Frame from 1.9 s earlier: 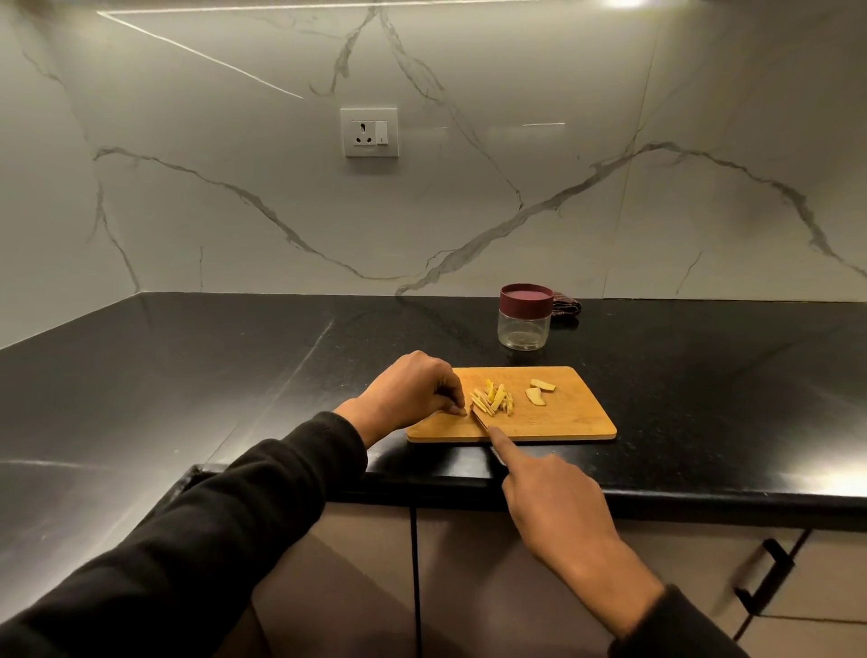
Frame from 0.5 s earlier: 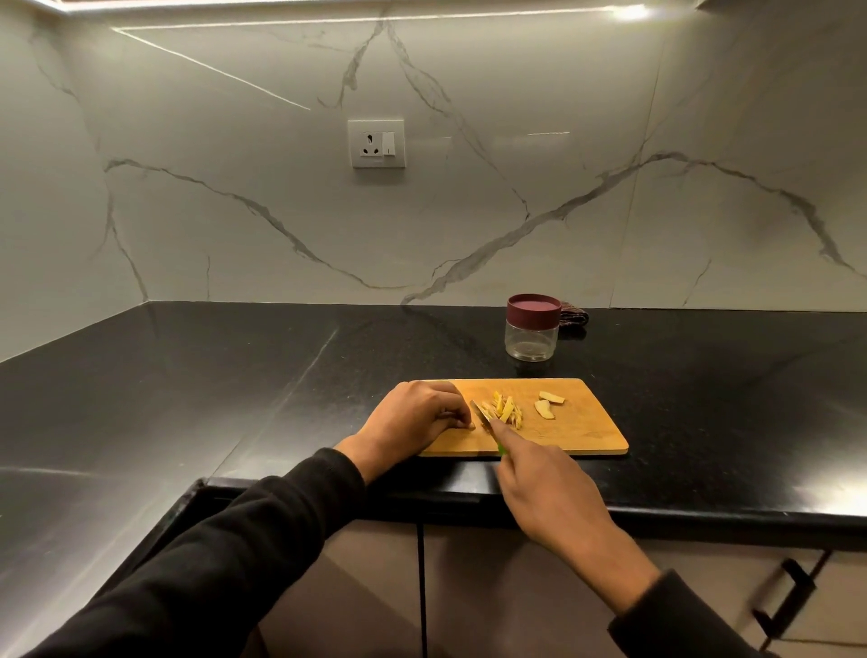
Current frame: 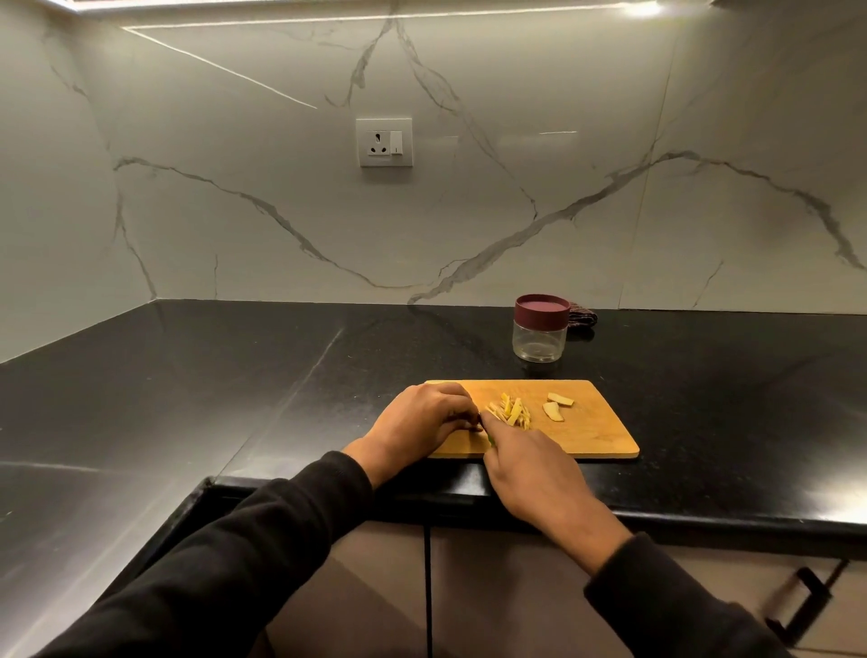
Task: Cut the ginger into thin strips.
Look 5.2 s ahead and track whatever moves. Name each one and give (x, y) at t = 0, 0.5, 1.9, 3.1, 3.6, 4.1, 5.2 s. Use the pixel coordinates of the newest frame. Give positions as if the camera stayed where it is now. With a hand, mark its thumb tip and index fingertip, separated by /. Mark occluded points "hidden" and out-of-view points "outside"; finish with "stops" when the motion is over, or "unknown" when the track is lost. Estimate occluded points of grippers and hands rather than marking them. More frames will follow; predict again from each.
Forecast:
green-handled knife: (484, 426) (485, 429) (485, 438) (504, 435) (497, 432) (489, 435) (488, 446)
right hand: (486, 436)/(481, 396) (484, 437)/(480, 393) (495, 466)/(491, 409) (531, 462)/(520, 404) (504, 446)/(498, 400) (489, 435)/(484, 396) (521, 484)/(503, 419)

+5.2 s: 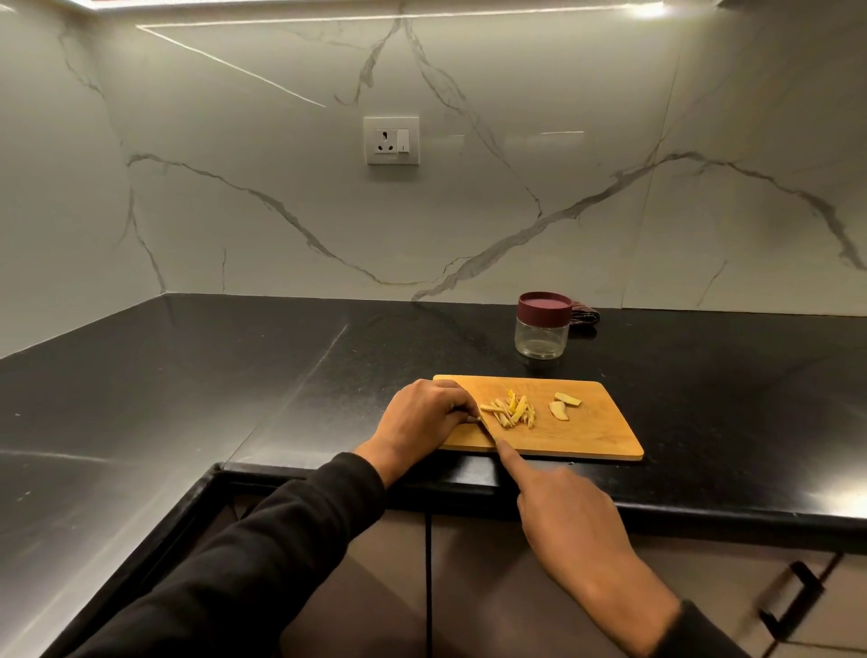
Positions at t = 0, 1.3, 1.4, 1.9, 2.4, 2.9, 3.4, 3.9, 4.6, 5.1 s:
right hand: (521, 473)/(504, 411) (494, 436)/(490, 389) (492, 434)/(487, 388) (490, 438)/(485, 391) (502, 456)/(492, 401) (519, 464)/(502, 404) (519, 463)/(503, 404) (523, 458)/(510, 401) (515, 452)/(510, 402) (490, 437)/(489, 393)

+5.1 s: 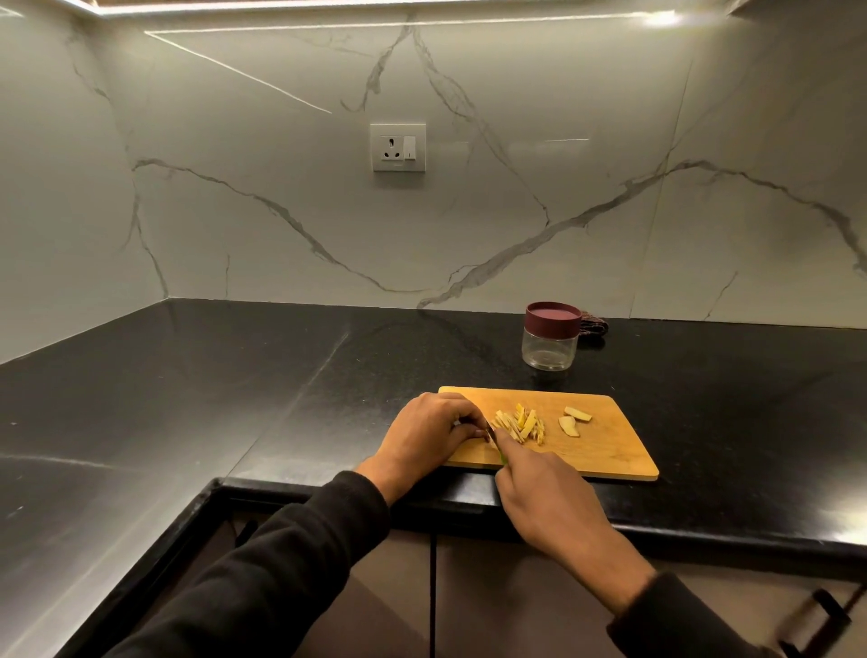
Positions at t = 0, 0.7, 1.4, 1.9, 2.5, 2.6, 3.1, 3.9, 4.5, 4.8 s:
green-handled knife: (497, 445) (495, 443) (491, 442) (495, 450) (496, 449) (498, 449) (514, 440) (505, 449) (507, 442) (509, 442)
right hand: (499, 454)/(498, 408) (496, 450)/(495, 405) (495, 454)/(495, 407) (499, 468)/(497, 413) (528, 494)/(509, 422) (528, 489)/(513, 420) (521, 470)/(525, 414) (512, 461)/(509, 411) (515, 455)/(512, 404) (517, 454)/(511, 404)

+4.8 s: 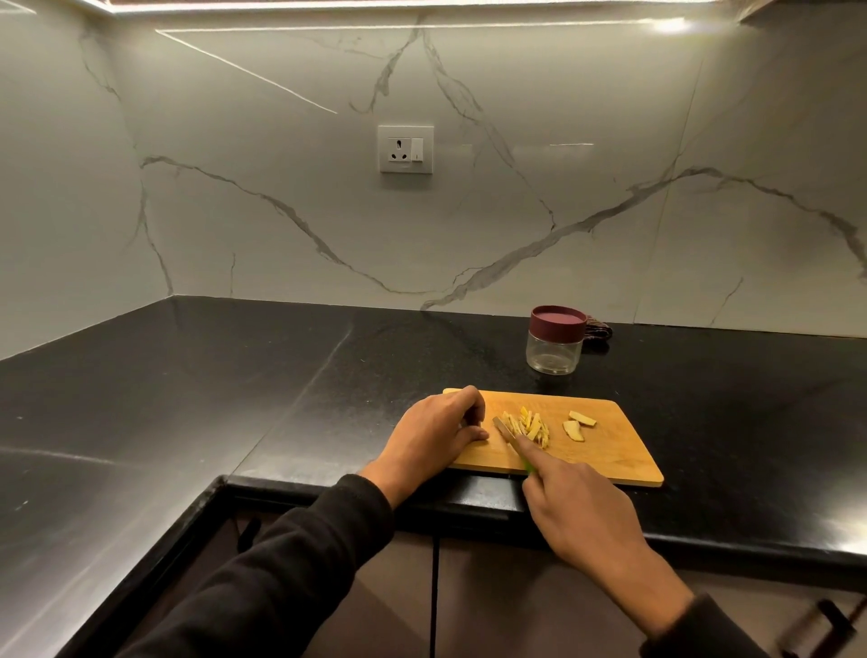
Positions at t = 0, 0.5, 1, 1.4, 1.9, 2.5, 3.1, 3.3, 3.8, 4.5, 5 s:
green-handled knife: (515, 445) (518, 441) (524, 451) (536, 459) (534, 459) (519, 441) (519, 443) (517, 443) (509, 449) (498, 439) (496, 440)
broad ginger slice: (573, 430) (573, 430) (573, 430) (575, 427) (577, 424) (485, 414) (488, 434) (486, 435) (493, 444) stops
left hand: (486, 430)/(481, 414) (486, 426)/(481, 411) (530, 395)/(523, 393) (588, 439)/(570, 408) (587, 443)/(577, 410) (482, 401)/(479, 398) (498, 440)/(495, 425) (497, 441)/(489, 425) (492, 437)/(491, 433) stops
right hand: (523, 457)/(517, 407) (531, 453)/(520, 407) (532, 454)/(523, 410) (533, 459)/(523, 432) (533, 460)/(527, 448) (535, 454)/(525, 409) (537, 454)/(530, 410) (533, 458)/(527, 411) (518, 462)/(512, 413) (506, 455)/(500, 410) (504, 460)/(500, 413)

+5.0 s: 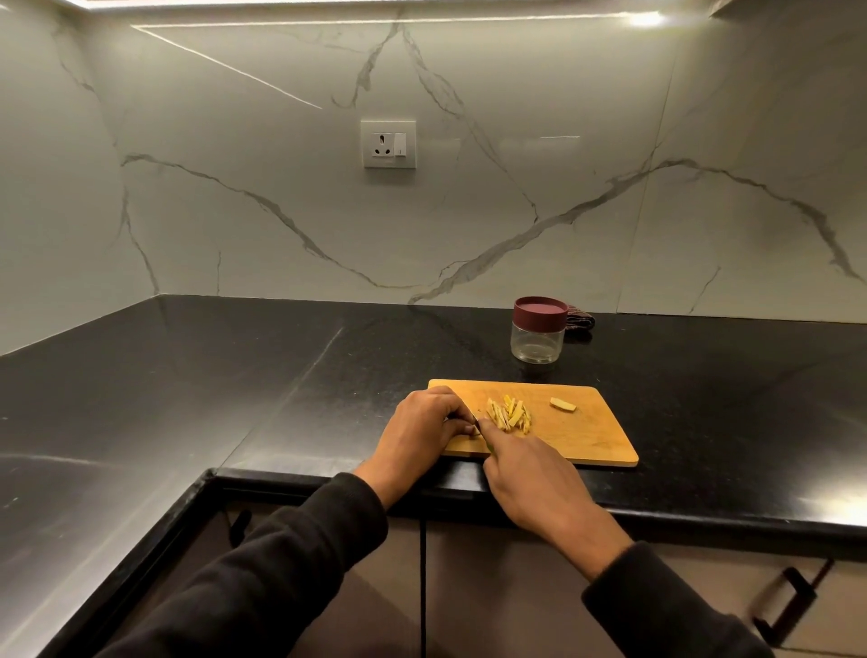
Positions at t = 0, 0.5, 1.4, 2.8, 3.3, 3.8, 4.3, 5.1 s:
green-handled knife: (478, 426) (481, 433) (489, 450) (495, 425) (486, 438) (480, 435) (480, 440) (490, 445)
right hand: (486, 445)/(482, 400) (491, 455)/(485, 408) (538, 487)/(511, 419) (507, 455)/(505, 401) (490, 449)/(485, 403) (483, 443)/(478, 399) (493, 466)/(487, 410) (529, 478)/(509, 415)

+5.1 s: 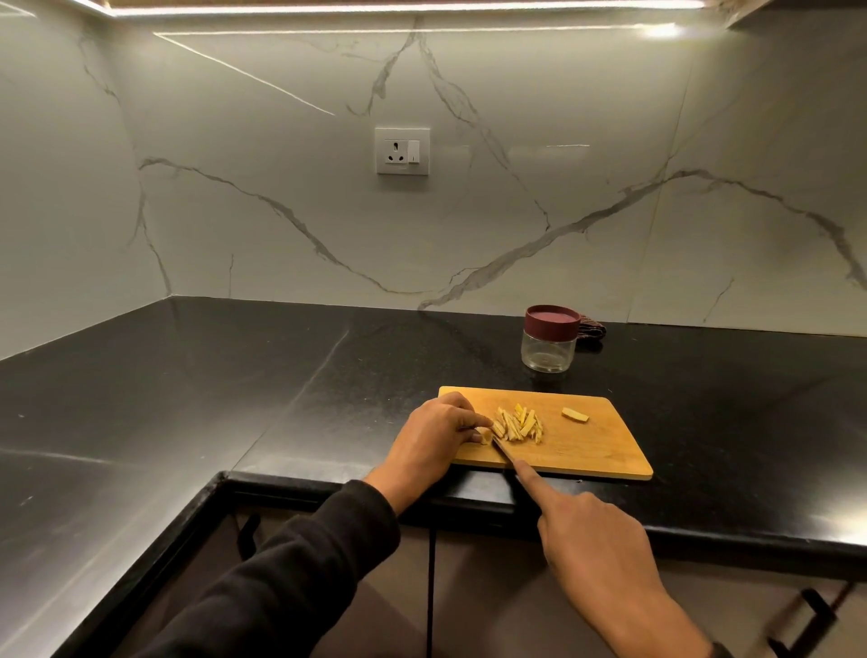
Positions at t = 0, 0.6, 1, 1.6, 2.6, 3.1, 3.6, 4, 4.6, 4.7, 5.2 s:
green-handled knife: (504, 454) (498, 447) (493, 447) (489, 444) (496, 456) (497, 457) (502, 444) (485, 441) (488, 450) (492, 459) (498, 455)
left hand: (480, 431)/(493, 418) (477, 430)/(479, 428) (478, 431)/(479, 429) (478, 431)/(476, 430) (477, 429)/(481, 425) (479, 429)/(488, 419) (472, 431)/(476, 430) stops
right hand: (543, 490)/(523, 425) (504, 461)/(502, 412) (496, 457)/(493, 409) (496, 465)/(493, 413) (539, 488)/(514, 427) (533, 487)/(515, 426) (503, 465)/(504, 418) (489, 463)/(487, 410) (501, 478)/(492, 420) (506, 488)/(494, 427) (543, 498)/(517, 430)

